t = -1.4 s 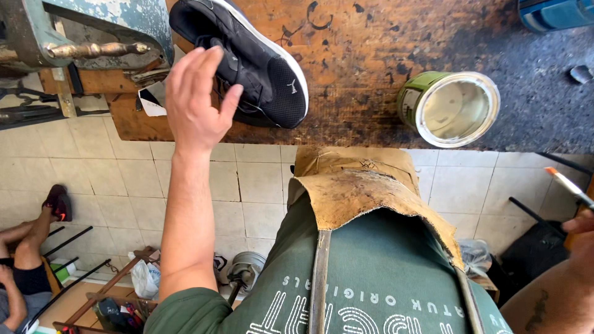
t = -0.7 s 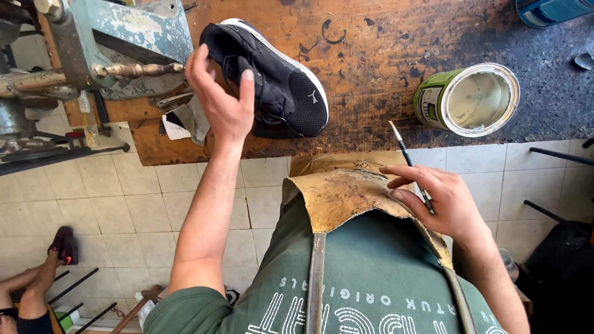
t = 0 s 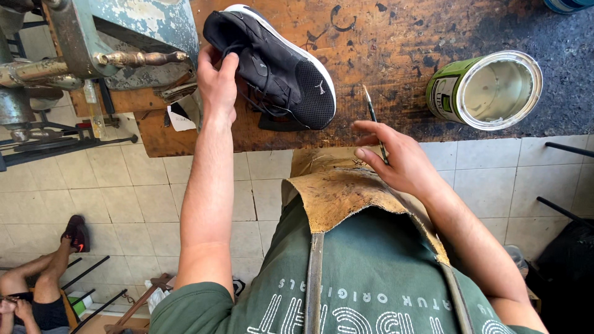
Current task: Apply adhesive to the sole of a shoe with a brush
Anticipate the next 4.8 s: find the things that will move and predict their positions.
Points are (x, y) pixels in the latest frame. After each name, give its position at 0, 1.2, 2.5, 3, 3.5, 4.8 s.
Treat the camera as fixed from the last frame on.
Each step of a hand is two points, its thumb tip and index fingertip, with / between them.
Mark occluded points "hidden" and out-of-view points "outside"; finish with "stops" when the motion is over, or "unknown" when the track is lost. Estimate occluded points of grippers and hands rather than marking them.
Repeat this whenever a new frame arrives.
black sneaker with white sole: (271, 71) (307, 122) (335, 123) (338, 125) (338, 122) (335, 142)
thin dark-handled paintbrush: (376, 125) (378, 132) outside (586, 106) (568, 99) (467, 184)
left hand: (232, 57)/(223, 44) (287, 123)/(250, 50) (296, 124)/(270, 65) (304, 130)/(278, 70) (307, 129)/(277, 67) (318, 149)/(285, 73)
right hand: (357, 153)/(354, 125) (357, 168)/(361, 121) outside (583, 93)/(574, 106) (564, 85)/(559, 101) (504, 194)/(474, 183)

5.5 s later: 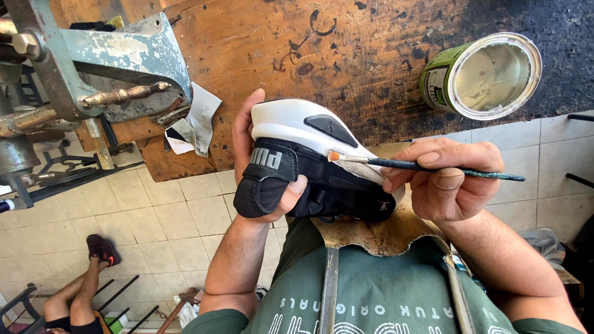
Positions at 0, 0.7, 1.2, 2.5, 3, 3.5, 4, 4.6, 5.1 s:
thin dark-handled paintbrush: (425, 167) (426, 172) (430, 178) (438, 190) (429, 193) (432, 191) (437, 186) (448, 182) (446, 189)
right hand: (452, 174)/(428, 162) (449, 176)/(424, 168) (452, 182)/(426, 170) (462, 194)/(436, 185) (446, 204)/(426, 191) (449, 194)/(426, 185) (453, 187)/(429, 179) (468, 184)/(440, 175) (460, 191)/(439, 183)

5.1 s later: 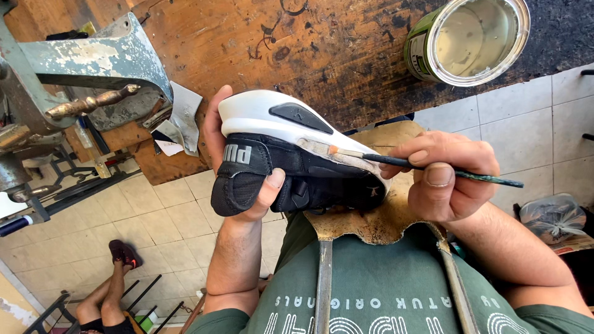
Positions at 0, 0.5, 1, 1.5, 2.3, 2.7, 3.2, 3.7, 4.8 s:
black sneaker with white sole: (291, 154) (292, 156) (295, 157) (293, 154) (294, 152) (299, 151) (298, 151) (293, 139) (285, 138)
thin dark-handled paintbrush: (425, 166) (423, 176) (418, 171) (411, 166) (432, 167) (435, 166) (429, 171) (494, 156) (558, 34)
left hand: (277, 170)/(223, 96) (277, 172)/(223, 98) (279, 172)/(224, 93) (277, 170)/(221, 91) (278, 167)/(222, 90) (279, 165)/(223, 86) (278, 164)/(222, 86) (265, 147)/(220, 80) (260, 147)/(218, 83)
right hand: (438, 167)/(418, 161) (433, 177)/(415, 171) (430, 172)/(406, 163) (423, 168)/(397, 156) (438, 163)/(413, 158) (438, 160)/(416, 157) (434, 167)/(413, 162) (513, 149)/(485, 146) (553, 15)/(546, 35)

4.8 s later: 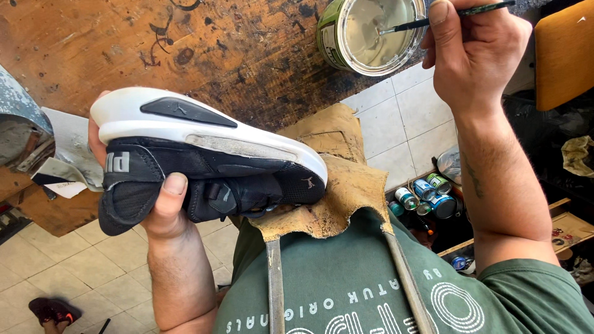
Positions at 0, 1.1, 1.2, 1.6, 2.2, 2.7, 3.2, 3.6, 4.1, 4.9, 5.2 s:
black sneaker with white sole: (204, 160) (199, 168) (203, 169) (198, 175) (200, 176) (200, 176) (199, 178) (200, 180) (203, 181) (208, 180) (209, 178)
thin dark-handled paintbrush: (445, 18) (489, 135) (453, 184) (355, 173) (355, 173) (354, 173) (355, 181) (361, 179) (363, 177) (358, 183) (358, 184)
left hand: (175, 178)/(96, 110) (174, 191)/(96, 105) (178, 193)/(97, 107) (181, 203)/(98, 114) (182, 204)/(97, 116) (184, 204)/(95, 115) (182, 204)/(92, 116) (182, 207)/(92, 119) (183, 207)/(92, 121) (186, 206)/(95, 120) (188, 205)/(97, 118)
right hand: outside/(436, 19) (519, 159)/(500, 147) (492, 205)/(431, 182) (379, 180)/(353, 166) (371, 176)/(349, 166) (369, 174)/(346, 164) (368, 185)/(343, 174) (371, 179)/(348, 172) (371, 174)/(347, 170) (363, 185)/(343, 176) (367, 187)/(344, 179)

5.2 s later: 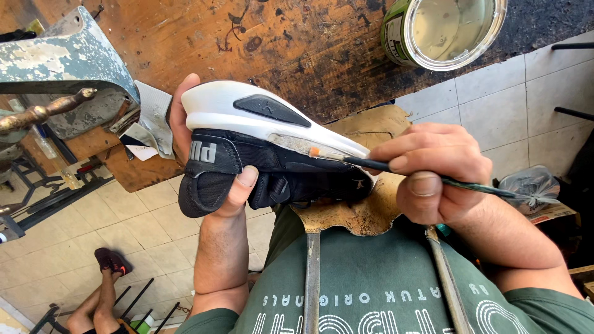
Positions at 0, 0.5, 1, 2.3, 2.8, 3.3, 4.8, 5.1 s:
thin dark-handled paintbrush: (413, 173) (403, 179) (402, 189) (409, 173) (398, 173) (409, 166) (418, 174) (485, 157)
left hand: (249, 169)/(188, 86) (249, 168)/(186, 85) (249, 167)/(187, 84) (250, 171)/(189, 87) (254, 171)/(194, 87) (255, 170)/(192, 83) (254, 162)/(191, 79) (250, 157)/(189, 75)
right hand: (424, 175)/(398, 168) (413, 186)/(394, 171) (406, 199)/(390, 182) (413, 174)/(388, 163) (403, 177)/(383, 162) (408, 162)/(386, 157) (417, 169)/(397, 162) (504, 153)/(460, 148)

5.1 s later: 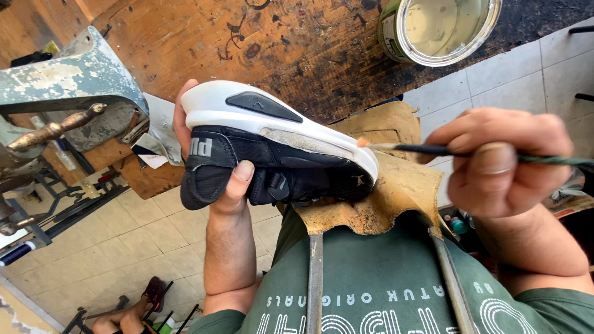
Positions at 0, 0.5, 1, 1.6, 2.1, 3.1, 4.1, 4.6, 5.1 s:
black sneaker with white sole: (274, 148) (264, 151) (262, 148) (259, 146) (260, 146) (260, 150) (259, 124) (296, 46) (288, 44)
thin dark-handled paintbrush: (478, 153) (540, 8) (522, 3) outside (501, 175) (429, 162) outside outside outside
left hand: (246, 163)/(186, 87) (240, 161)/(186, 92) (236, 163)/(182, 94) (238, 158)/(179, 84) (239, 165)/(180, 84) (240, 171)/(180, 90) (222, 131)/(165, 76) (274, 8)/outside (237, 11)/outside
right hand: (495, 148)/(454, 145) outside/(528, 3) outside outside (571, 197)/(521, 168) (436, 163)/(411, 159) outside outside outside

